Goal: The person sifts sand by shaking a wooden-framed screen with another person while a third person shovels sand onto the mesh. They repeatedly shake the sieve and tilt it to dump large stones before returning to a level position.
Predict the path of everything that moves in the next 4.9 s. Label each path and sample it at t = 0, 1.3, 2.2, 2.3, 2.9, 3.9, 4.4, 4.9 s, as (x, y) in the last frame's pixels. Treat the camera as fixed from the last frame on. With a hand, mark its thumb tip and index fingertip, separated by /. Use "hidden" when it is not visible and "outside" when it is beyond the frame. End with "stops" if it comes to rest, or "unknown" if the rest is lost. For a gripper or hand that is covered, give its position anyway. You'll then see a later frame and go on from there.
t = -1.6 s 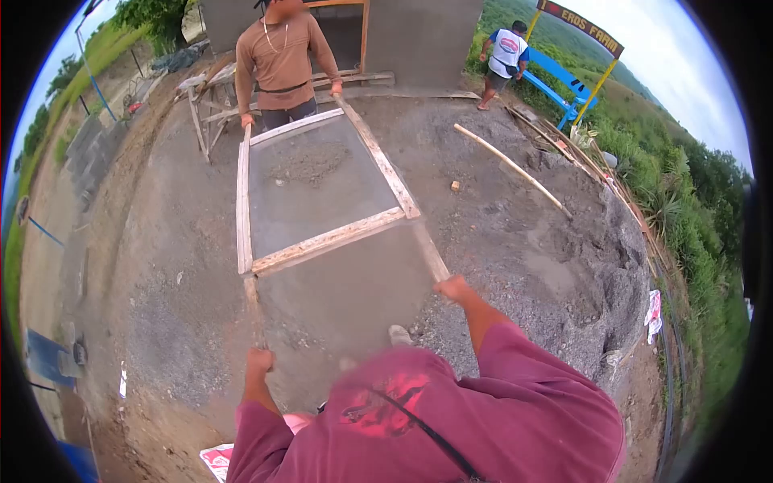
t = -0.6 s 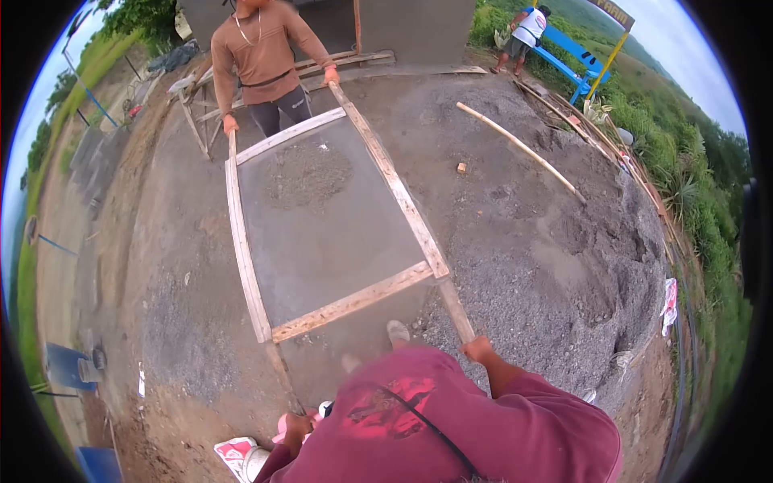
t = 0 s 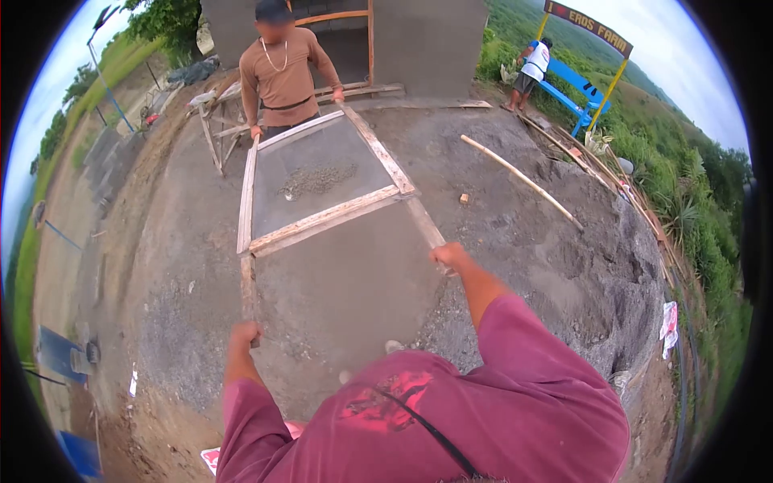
wooden-framed mesh sieve: (319, 175) (321, 236) (315, 228) (312, 227) (312, 211) (322, 223) (303, 164) (328, 225)
left hand: (263, 333)/(262, 336) (302, 429)/(293, 427) (302, 428)/(295, 428) (300, 426)/(293, 428) (297, 396)/(290, 399) (304, 413)/(299, 416) (259, 323)/(256, 326) (317, 422)/(308, 418)
right hand: (436, 264)/(442, 265) (465, 374)/(471, 374) (459, 366)/(466, 365) (458, 364)/(464, 362) (453, 331)/(459, 331) (461, 356)/(470, 356) (431, 251)/(436, 251) (466, 359)/(475, 360)

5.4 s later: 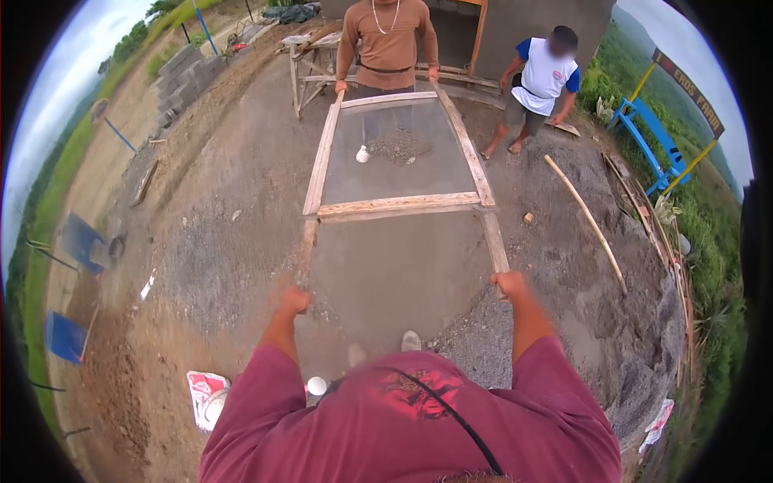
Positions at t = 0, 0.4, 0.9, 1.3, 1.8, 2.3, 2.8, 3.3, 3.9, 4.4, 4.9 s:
wooden-framed mesh sieve: (393, 150) (397, 208) (393, 147) (393, 193) (394, 185) (254, 187) (305, 177) (338, 179) (393, 172) (403, 171) (398, 165)
left hand: (309, 302)/(303, 305) (314, 394)/(306, 390) (303, 297)/(296, 297) (314, 366)/(307, 365) (340, 347)/(335, 348) (223, 349)/(223, 350) (282, 349)/(281, 351) (280, 352)/(276, 353) (306, 329)/(298, 330) (317, 329)/(308, 330) (307, 319)/(301, 319)
right hand: (494, 286)/(499, 289) (481, 386)/(487, 387) (488, 282)/(490, 284) (485, 364)/(490, 365) (514, 344)/(517, 343) (369, 345)/(375, 345) (427, 322)/(433, 319) (442, 335)/(448, 338) (474, 326)/(476, 328) (483, 325)/(485, 326) (479, 320)/(480, 322)

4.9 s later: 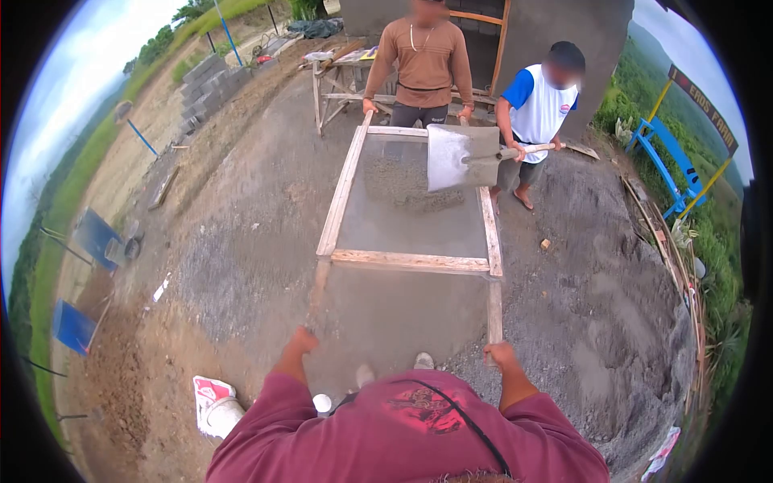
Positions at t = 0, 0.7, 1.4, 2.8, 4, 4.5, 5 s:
wooden-framed mesh sieve: (413, 191) (421, 219) (422, 205) (389, 183) (402, 182) (402, 202) (400, 199)
left hand: (314, 339)/(308, 339) (324, 386)/(315, 385) (324, 364)/(313, 362) (294, 319)/(293, 321) (308, 323)/(306, 327) (311, 362)/(308, 363) (315, 353)/(310, 351)
right hand: (487, 350)/(488, 351) (489, 392)/(494, 394) (491, 373)/(494, 374) (478, 329)/(478, 332) (497, 326)/(499, 327) (485, 362)/(488, 364) (490, 357)/(496, 359)

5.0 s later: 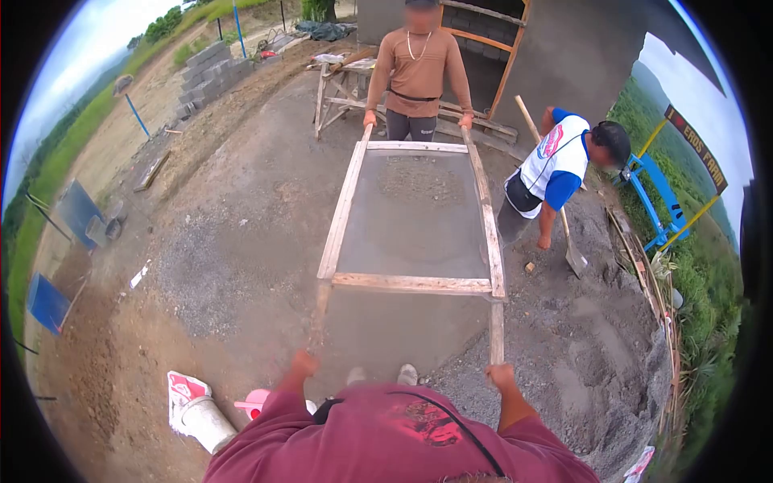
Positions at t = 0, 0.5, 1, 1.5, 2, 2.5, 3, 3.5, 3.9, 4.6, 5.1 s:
wooden-framed mesh sieve: (414, 213) (383, 196) (395, 226) (415, 189) (422, 235) (427, 181) (405, 232) (398, 185) (402, 232) (412, 222) (422, 187)
left hand: (315, 359)/(309, 356) (280, 324)/(276, 326) (292, 380)/(286, 376) (304, 319)/(300, 320) (320, 412)/(308, 409) (312, 302)/(308, 301) (295, 401)/(286, 393) (293, 311)/(290, 312) (296, 401)/(283, 396) (304, 384)/(297, 382) (310, 316)/(304, 315)
right hand: (489, 369)/(493, 371) (456, 355)/(457, 356) (464, 398)/(468, 399) (490, 332)/(491, 333) (484, 409)/(490, 411) (508, 310)/(508, 311) (464, 409)/(472, 408) (481, 326)/(485, 328) (460, 415)/(467, 416) (474, 393)/(480, 395) (493, 324)/(496, 325)

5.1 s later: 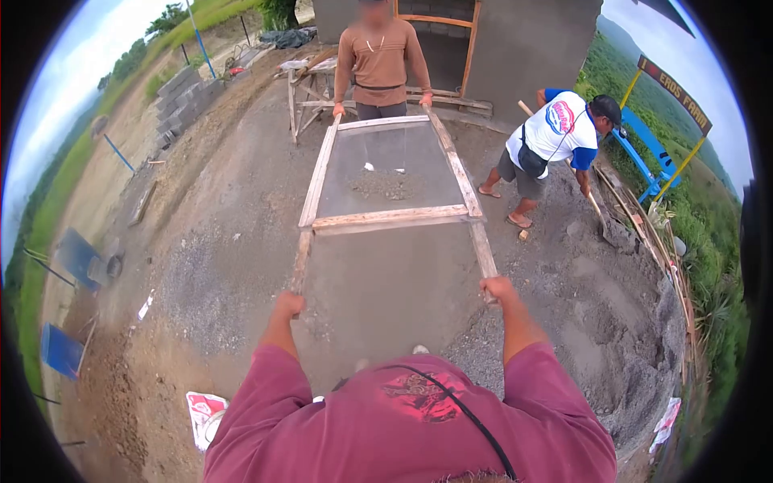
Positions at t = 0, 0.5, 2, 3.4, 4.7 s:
wooden-framed mesh sieve: (388, 168) (391, 212) (343, 160) (404, 211) (358, 208)
left hand: (302, 309)/(298, 309) (317, 395)/(305, 389) (266, 294)/(265, 296) (321, 380)/(312, 378) (297, 345)/(296, 345)
right hand: (483, 290)/(486, 291) (484, 378)/(489, 380) (448, 292)/(451, 294) (487, 368)/(493, 369) (469, 350)/(473, 351)

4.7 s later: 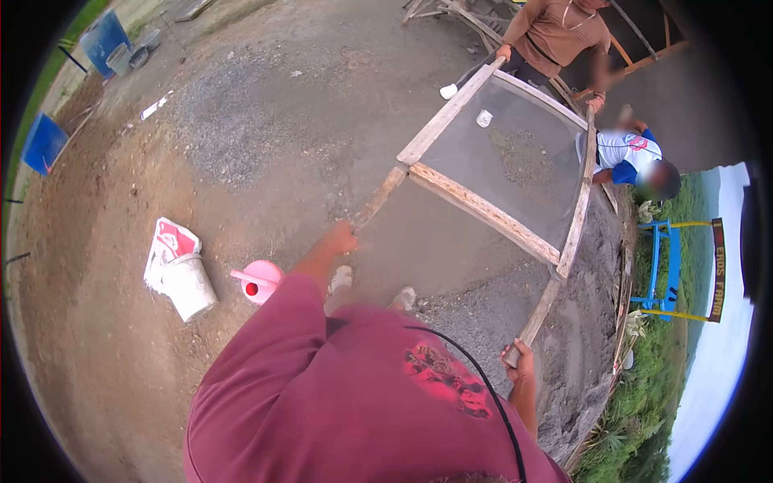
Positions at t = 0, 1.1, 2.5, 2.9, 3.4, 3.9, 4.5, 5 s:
wooden-framed mesh sieve: (515, 157) (508, 144) (519, 148) (533, 164) (539, 163) (541, 160) (517, 182) (565, 139)
left hand: (353, 240)/(348, 238) (372, 256)/(364, 252) (351, 239)/(341, 227) (381, 257)/(368, 245) (388, 250)/(375, 240) (389, 243)/(377, 233) (359, 312)/(345, 298) (409, 197)/(400, 195)
right hand: (516, 340)/(515, 342) (544, 323)/(543, 326) (507, 311)/(505, 313) (517, 323)/(515, 324) (519, 320)/(516, 322) (522, 313)/(520, 315) (497, 364)/(496, 365) (562, 281)/(559, 282)

